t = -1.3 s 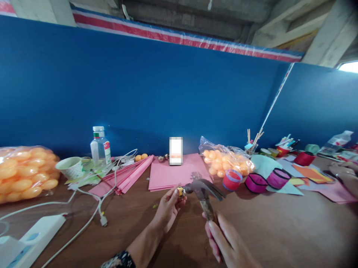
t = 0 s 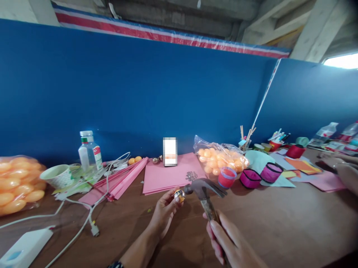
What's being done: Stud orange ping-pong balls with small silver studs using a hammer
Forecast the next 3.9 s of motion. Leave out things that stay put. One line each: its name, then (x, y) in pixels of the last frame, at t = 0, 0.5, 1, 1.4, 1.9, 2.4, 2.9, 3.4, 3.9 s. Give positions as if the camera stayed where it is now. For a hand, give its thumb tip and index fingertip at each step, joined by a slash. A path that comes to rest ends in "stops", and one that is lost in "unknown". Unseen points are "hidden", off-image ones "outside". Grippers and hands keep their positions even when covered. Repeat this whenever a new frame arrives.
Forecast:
right hand: (211, 220)/(209, 234) (208, 223)/(208, 236) (210, 224)/(205, 228) (209, 220)/(206, 231) (209, 222)/(205, 232) (208, 222)/(205, 233) (207, 223)/(206, 235) (212, 220)/(205, 220) (211, 225)/(205, 226)

